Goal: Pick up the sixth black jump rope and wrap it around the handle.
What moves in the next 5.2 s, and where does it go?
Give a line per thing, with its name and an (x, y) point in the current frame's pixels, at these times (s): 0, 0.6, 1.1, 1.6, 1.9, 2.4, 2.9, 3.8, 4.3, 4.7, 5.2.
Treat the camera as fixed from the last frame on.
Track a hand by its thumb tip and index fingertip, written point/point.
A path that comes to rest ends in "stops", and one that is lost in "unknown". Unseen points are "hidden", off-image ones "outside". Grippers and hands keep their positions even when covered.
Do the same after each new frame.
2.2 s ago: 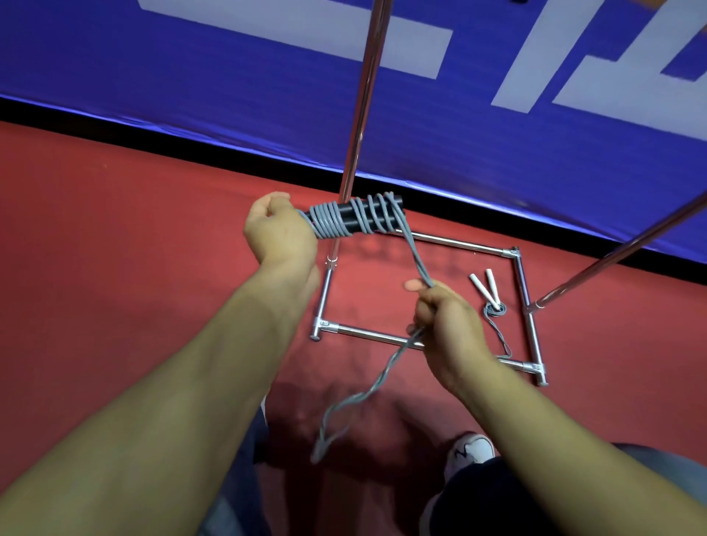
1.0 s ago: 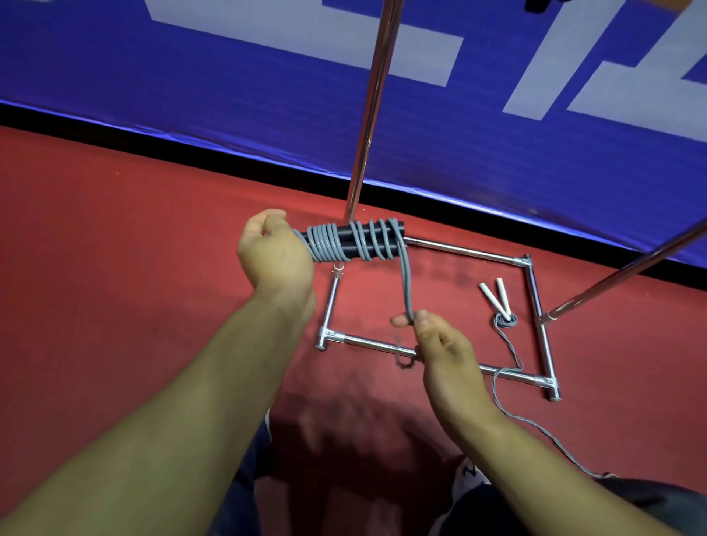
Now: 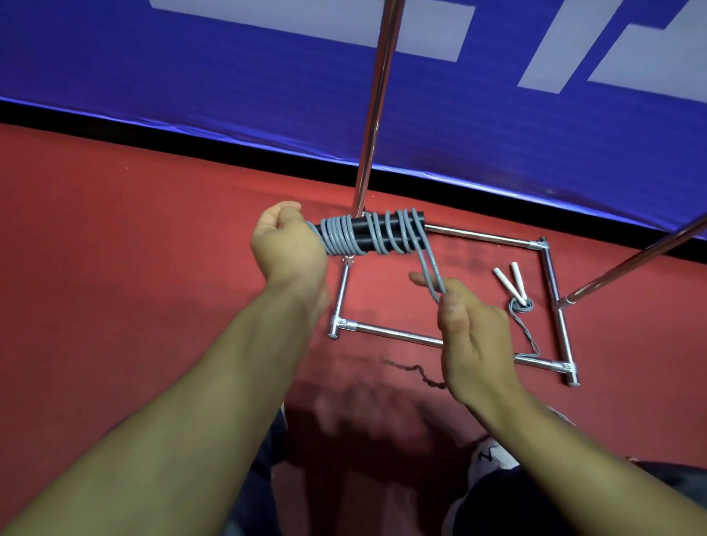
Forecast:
black-handled jump rope with gray cord: (360, 233) (382, 248) (394, 266) (414, 291) (361, 233) (351, 228) (353, 217) (406, 275) (401, 262) (373, 239) (390, 249)
left hand: (289, 216)/(304, 207) (310, 222)/(327, 210) (324, 250)/(340, 236) (350, 265)/(368, 258) (295, 218)/(312, 205) (285, 214)/(300, 203) (286, 210)/(299, 200) (346, 221)/(365, 227) (336, 227)/(351, 223) (306, 210)/(319, 204) (328, 213)/(345, 205)
right hand: (446, 289)/(411, 277) (423, 293)/(407, 295) (450, 268)/(419, 298) (429, 277)/(441, 338) (397, 338)/(375, 352) (394, 338)/(387, 349) (446, 312)/(443, 334) (467, 308)/(442, 301) (429, 314)/(447, 320) (429, 327)/(406, 336) (438, 329)/(438, 336)

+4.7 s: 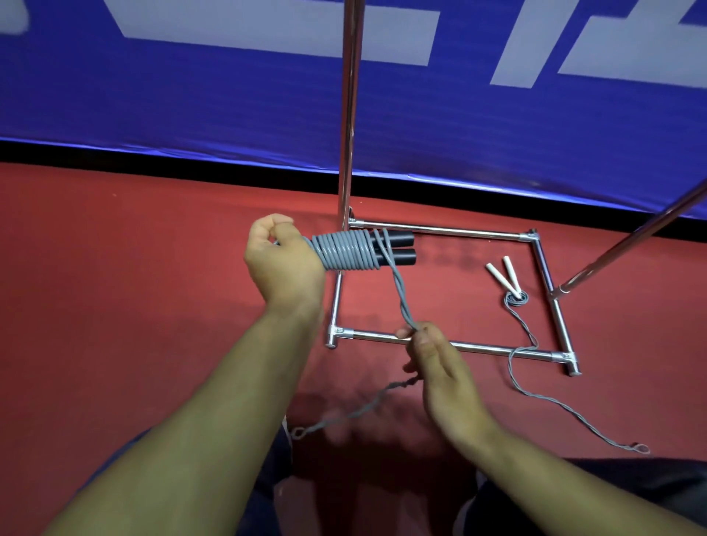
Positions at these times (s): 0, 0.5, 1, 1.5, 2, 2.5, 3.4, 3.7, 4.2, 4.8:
black-handled jump rope with gray cord: (350, 250) (370, 257) (339, 244) (361, 260) (359, 250) (351, 250) (391, 296) (404, 287) (388, 272) (393, 279)
left hand: (282, 227)/(294, 220) (304, 228)/(319, 220) (272, 231)/(284, 221) (296, 223)/(311, 217) (296, 233)/(306, 226) (292, 231)/(300, 223) (341, 256)/(357, 256) (342, 255)/(357, 254) (325, 242)/(340, 238) (332, 253)/(347, 249)
right hand: (413, 333)/(393, 344) (427, 332)/(428, 340) (426, 344)/(396, 336) (392, 375)/(406, 376) (414, 340)/(407, 354) (398, 356)/(387, 357) (427, 323)/(426, 311) (423, 321)/(448, 319) (432, 338)/(410, 342) (424, 340)/(409, 343)

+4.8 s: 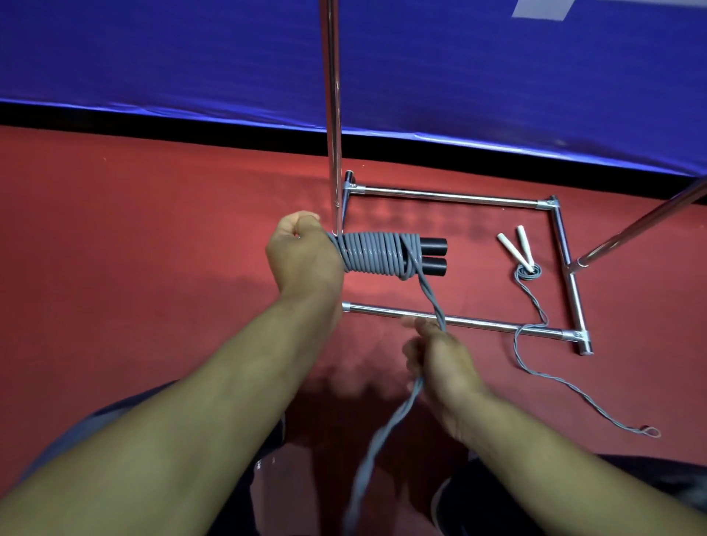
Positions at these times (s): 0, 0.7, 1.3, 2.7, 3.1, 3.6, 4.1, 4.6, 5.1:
black-handled jump rope with gray cord: (378, 253) (337, 235) (358, 229) (385, 295) (390, 287) (368, 254) (385, 272) (358, 250) (382, 261)
left hand: (306, 223)/(322, 218) (268, 215)/(281, 208) (292, 226)/(299, 215) (331, 232)/(347, 241) (321, 236)/(338, 236) (290, 216)/(306, 211) (311, 230)/(327, 227) (288, 225)/(302, 218) (316, 232)/(327, 229)
right hand: (413, 322)/(397, 324) (397, 346)/(383, 344) (440, 308)/(413, 306) (465, 309)/(469, 316) (422, 317)/(444, 309) (416, 333)/(391, 343) (412, 332)/(381, 354) (418, 322)/(395, 331) (418, 321)/(395, 332)

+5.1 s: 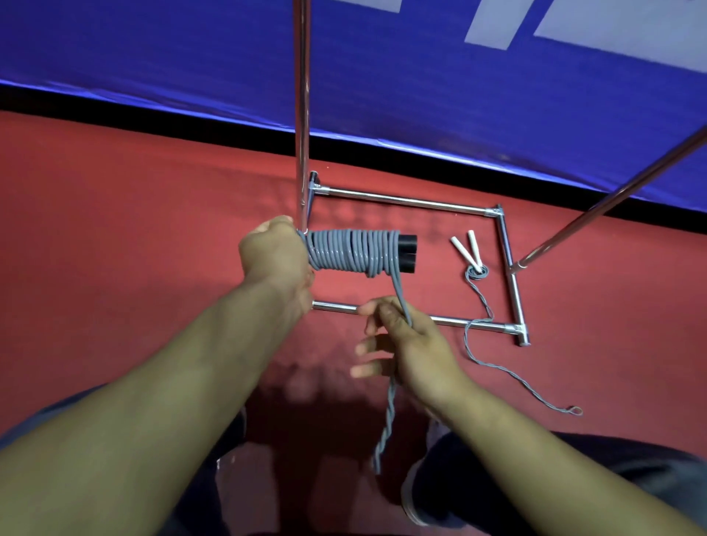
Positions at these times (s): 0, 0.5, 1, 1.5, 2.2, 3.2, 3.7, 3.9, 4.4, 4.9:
black-handled jump rope with gray cord: (349, 251) (320, 233) (365, 273) (341, 260) (335, 245) (325, 243) (348, 257) (339, 247) (328, 234) (310, 223)
left hand: (287, 223)/(298, 220) (257, 210)/(266, 205) (324, 245)/(330, 250) (280, 203)/(298, 206) (265, 194)/(284, 193) (254, 201)/(272, 196) (277, 200)/(294, 201) (265, 199)/(281, 196) (245, 189)/(256, 185) (229, 184)/(237, 178)
right hand: (381, 307)/(360, 316) (390, 311)/(369, 333) (443, 277)/(420, 263) (402, 282)/(386, 271) (361, 310)/(342, 297) (367, 297)/(319, 317) (324, 338)/(340, 359) (334, 338)/(317, 342) (390, 303)/(355, 334) (363, 317)/(331, 323)

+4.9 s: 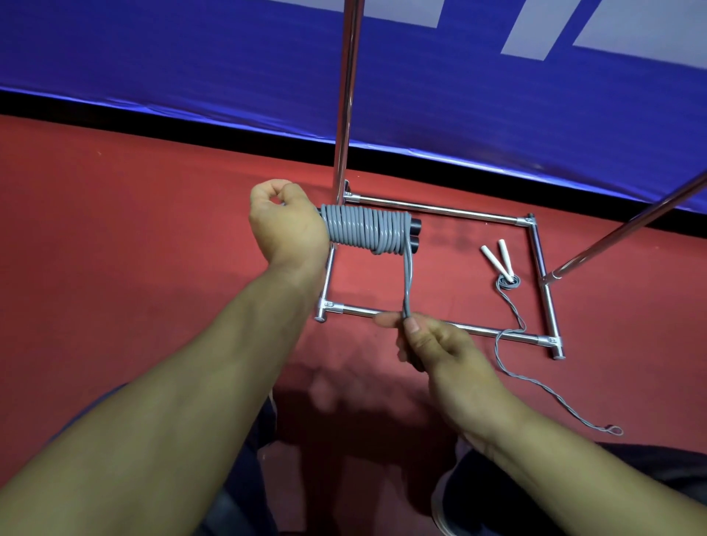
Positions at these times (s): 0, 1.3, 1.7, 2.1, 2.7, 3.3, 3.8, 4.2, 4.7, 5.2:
black-handled jump rope with gray cord: (358, 227) (347, 216) (346, 215) (352, 221) (352, 224) (341, 216) (355, 223) (361, 226) (338, 222) (378, 233)
left hand: (283, 189)/(293, 183) (270, 192)/(280, 184) (264, 185)/(275, 178) (269, 186)/(282, 181) (271, 188)/(284, 184) (264, 197)/(276, 190) (274, 186)/(288, 180) (285, 191)/(298, 185) (261, 203)/(270, 196) (303, 193)/(315, 188)
right hand: (407, 318)/(376, 322) (435, 307)/(408, 322) (412, 324)/(390, 312) (438, 338)/(421, 329) (381, 372)/(371, 363) (405, 294)/(394, 317) (388, 362)/(383, 357) (405, 331)/(390, 345) (423, 318)/(398, 315) (337, 385)/(340, 394)

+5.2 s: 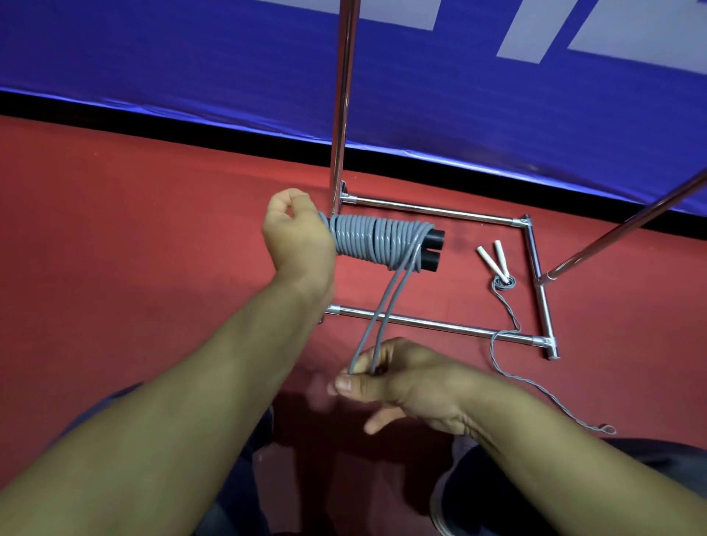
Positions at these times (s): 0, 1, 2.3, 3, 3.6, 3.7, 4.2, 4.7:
black-handled jump rope with gray cord: (373, 240) (403, 307) (377, 325) (388, 326) (389, 326) (392, 326) (385, 336) (399, 331)
left hand: (299, 199)/(311, 194) (399, 224)/(400, 256) (406, 249)/(407, 269) (417, 255)/(407, 263) (408, 255)/(409, 265) (409, 255)/(407, 264) (372, 234)/(405, 273) (395, 255)/(404, 264)
right hand: (332, 391)/(335, 400) (420, 280)/(417, 282) (401, 261)/(404, 280) (406, 258)/(412, 274) (396, 271)/(385, 253) (396, 269)/(386, 252) (383, 279)/(369, 260) (408, 269)/(404, 267)

